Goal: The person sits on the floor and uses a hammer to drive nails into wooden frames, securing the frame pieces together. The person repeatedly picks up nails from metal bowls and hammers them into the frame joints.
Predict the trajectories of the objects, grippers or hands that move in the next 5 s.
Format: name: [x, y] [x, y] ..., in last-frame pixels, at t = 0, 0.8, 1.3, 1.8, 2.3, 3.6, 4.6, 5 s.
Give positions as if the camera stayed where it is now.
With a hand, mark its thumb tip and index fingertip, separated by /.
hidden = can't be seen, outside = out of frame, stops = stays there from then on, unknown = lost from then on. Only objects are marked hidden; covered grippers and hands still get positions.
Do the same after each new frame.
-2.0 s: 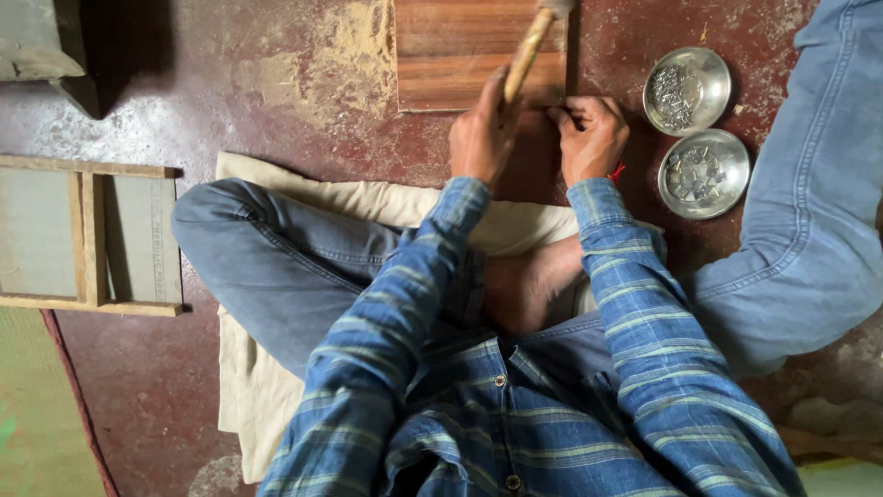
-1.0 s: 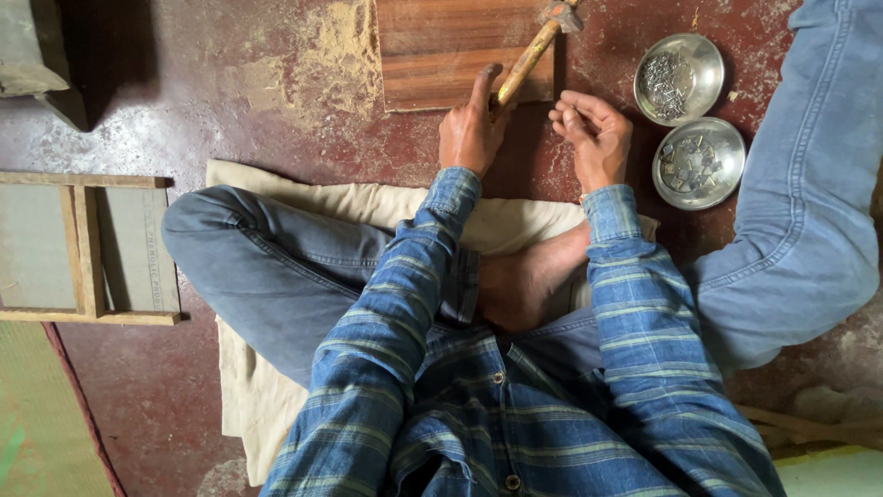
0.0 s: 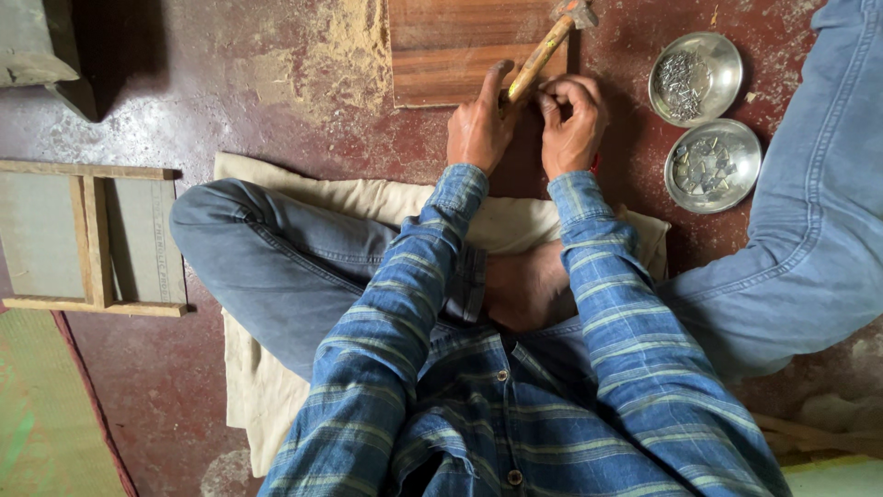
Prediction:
hammer with wooden handle: [538, 58] [524, 54] [522, 127] [531, 100] [526, 106] [515, 127] [512, 83] [549, 109]
left hand: [516, 105]/[504, 63] [519, 97]/[501, 61] [524, 174]/[500, 141] [522, 176]/[497, 136] [515, 168]/[492, 129] [509, 174]/[484, 136] [505, 160]/[491, 111] [527, 168]/[522, 112]
right hand: [538, 93]/[546, 92] [542, 105]/[547, 97] [545, 110]/[554, 103] [542, 107]/[553, 104] [583, 85]/[580, 92] [553, 109]/[555, 100] stops

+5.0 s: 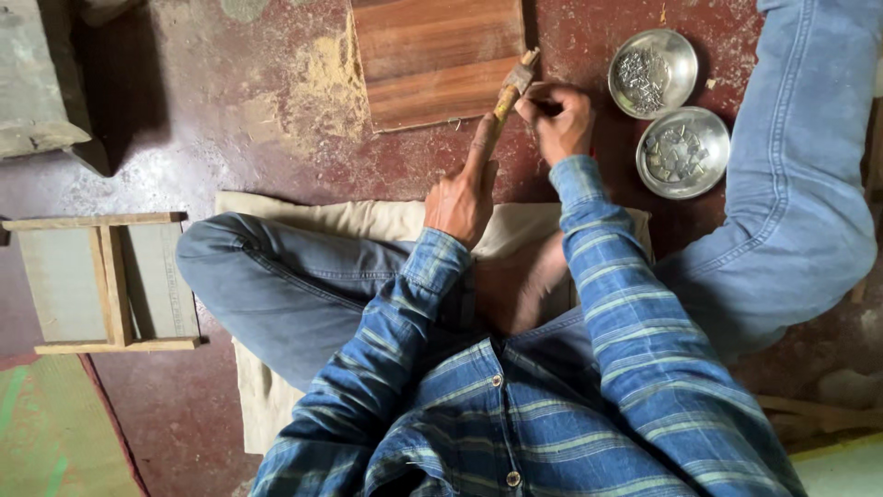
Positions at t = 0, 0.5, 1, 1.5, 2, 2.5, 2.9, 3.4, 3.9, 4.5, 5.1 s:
hammer with wooden handle: [504, 108] [487, 95] [490, 100] [488, 111] [495, 109] [481, 107] [502, 94] [476, 113] [488, 103] [488, 106] [453, 112]
left hand: [492, 165]/[478, 113] [484, 157]/[466, 107] [484, 166]/[469, 115] [479, 169]/[464, 118] [487, 171]/[475, 120] [471, 167]/[464, 114] [489, 162]/[476, 111] [472, 164]/[457, 112] [480, 174]/[464, 131] [484, 172]/[467, 127] [462, 180]/[437, 138]
right hand: [518, 103]/[523, 98] [499, 111]/[506, 101] [497, 109]/[507, 103] [497, 110]/[511, 103] [498, 116]/[523, 98] [497, 106]/[526, 94] [524, 106]/[528, 93] [516, 101]/[522, 89] [516, 108]/[520, 96] stops

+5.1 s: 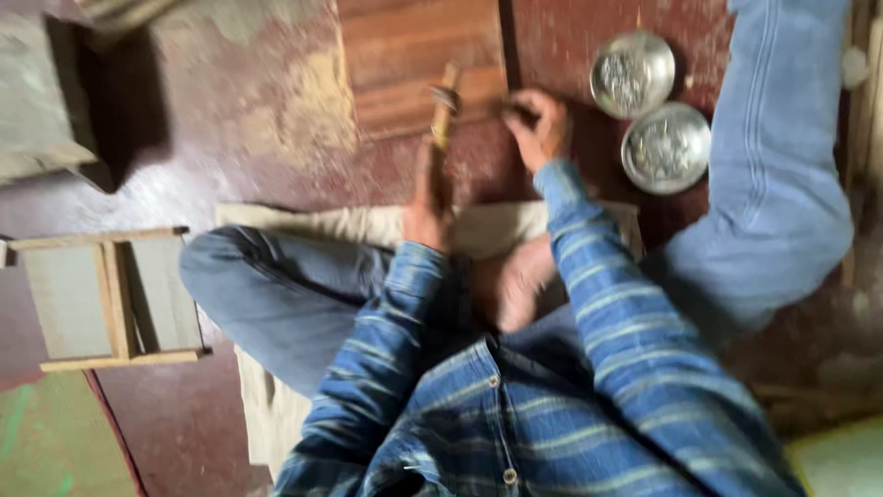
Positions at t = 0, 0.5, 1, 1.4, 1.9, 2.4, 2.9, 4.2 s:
hammer with wooden handle: [440, 127] [367, 165] [342, 166] [336, 168] [332, 166] [350, 152] [382, 135] [408, 144]
left hand: [452, 191]/[425, 152] [390, 200]/[356, 172] [370, 200]/[339, 178] [366, 199]/[335, 178] [362, 195]/[333, 175] [378, 192]/[345, 167] [407, 188]/[369, 154] [423, 194]/[391, 156]
right hand: [507, 122]/[515, 108] [612, 108]/[631, 94] [637, 93]/[636, 86] [575, 90]/[582, 80] [423, 128]/[429, 123] [424, 130]/[429, 127] [424, 133]/[432, 118] [431, 135]/[429, 119]

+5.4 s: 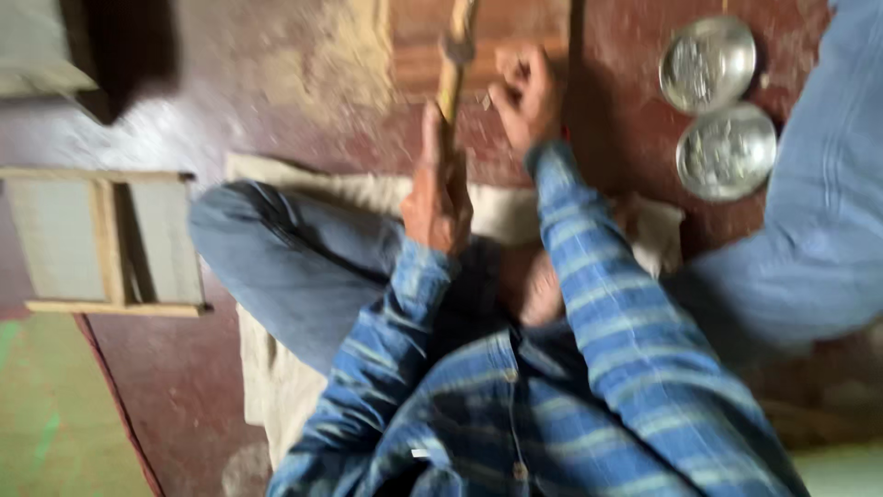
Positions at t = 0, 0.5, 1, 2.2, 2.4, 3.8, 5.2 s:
hammer with wooden handle: [450, 86] [374, 88] [309, 81] stops
reddish wood-grain panel: [480, 41] [480, 41] [462, 15] [510, 73] [516, 63] [588, 69] [489, 8]
short wooden strip: hidden hidden hidden hidden hidden [443, 19] [497, 66]
left hand: [460, 162]/[429, 126] [399, 134]/[378, 119] outside [442, 161]/[437, 167] [494, 160]/[482, 149] outside [403, 36]/[390, 20]
right hand: [497, 88]/[508, 68] [502, 99]/[511, 77] [528, 108]/[552, 77] outside [586, 123]/[627, 101] [668, 155]/[669, 132] outside

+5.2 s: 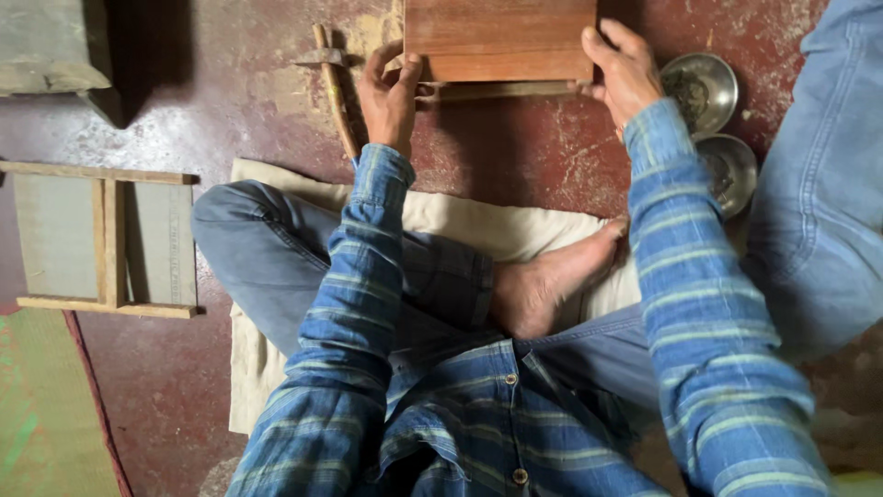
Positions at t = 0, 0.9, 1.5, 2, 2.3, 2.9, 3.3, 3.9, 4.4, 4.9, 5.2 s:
reddish wood-grain panel: [499, 36] [502, 31] [503, 25] [498, 33] [503, 32] [491, 48] [500, 52] [492, 53] stops
short wooden strip: [504, 90] [506, 74] [512, 112] [497, 104] [506, 87] [497, 83] stops
left hand: [417, 57]/[405, 43] [398, 28]/[394, 21] [401, 26]/[396, 23] [407, 32]/[402, 28] [409, 38]/[401, 29] [407, 60]/[402, 50] [414, 65]/[406, 47] [404, 85]/[398, 56] [411, 87]/[400, 60] [415, 96]/[399, 60] [416, 95]/[400, 60]
right hand: [592, 32]/[583, 25] [572, 85]/[569, 76] [500, 131]/[528, 116] [475, 104]/[495, 109] [479, 79]/[503, 100] [590, 54]/[589, 46] [590, 57]/[590, 50] [567, 92]/[585, 53] [561, 96]/[583, 58] [562, 89]/[583, 60] [562, 89]/[582, 59]

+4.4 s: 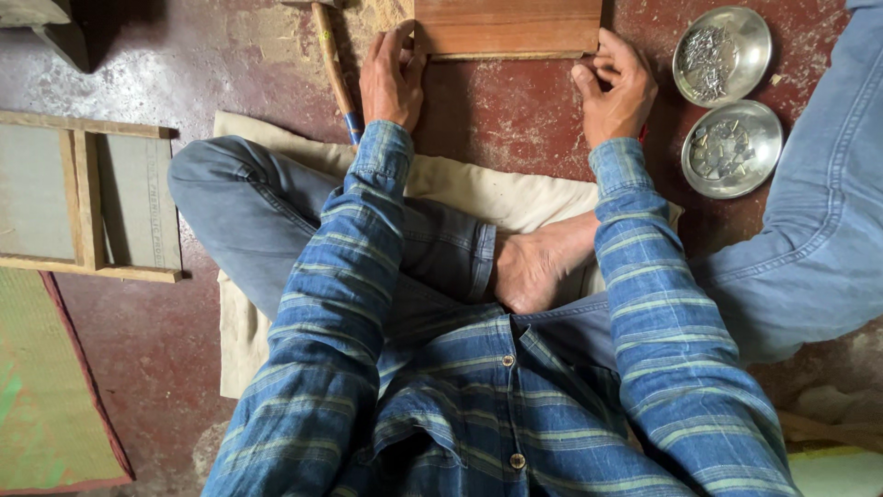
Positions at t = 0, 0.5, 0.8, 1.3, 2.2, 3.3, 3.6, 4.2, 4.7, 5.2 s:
reddish wood-grain panel: [508, 25] [507, 26] [507, 27] [507, 29] [504, 30] [505, 26] [505, 27] [508, 24] outside outside
left hand: [417, 55]/[407, 24] [422, 65]/[406, 24] [422, 64]/[407, 24] [424, 63]/[408, 26] [420, 62]/[407, 25] [419, 61]/[407, 24] [419, 61]/[407, 24] [421, 61]/[408, 25] [412, 60]/[404, 31] [404, 73]/[391, 54]
right hand: [574, 72]/[601, 31] [576, 65]/[600, 34] [576, 64]/[600, 33] [575, 63]/[600, 34] [581, 61]/[601, 32] [580, 63]/[600, 32] [578, 63]/[600, 34] [579, 65]/[601, 34] [706, 60]/[732, 57] [730, 73]/[733, 63]

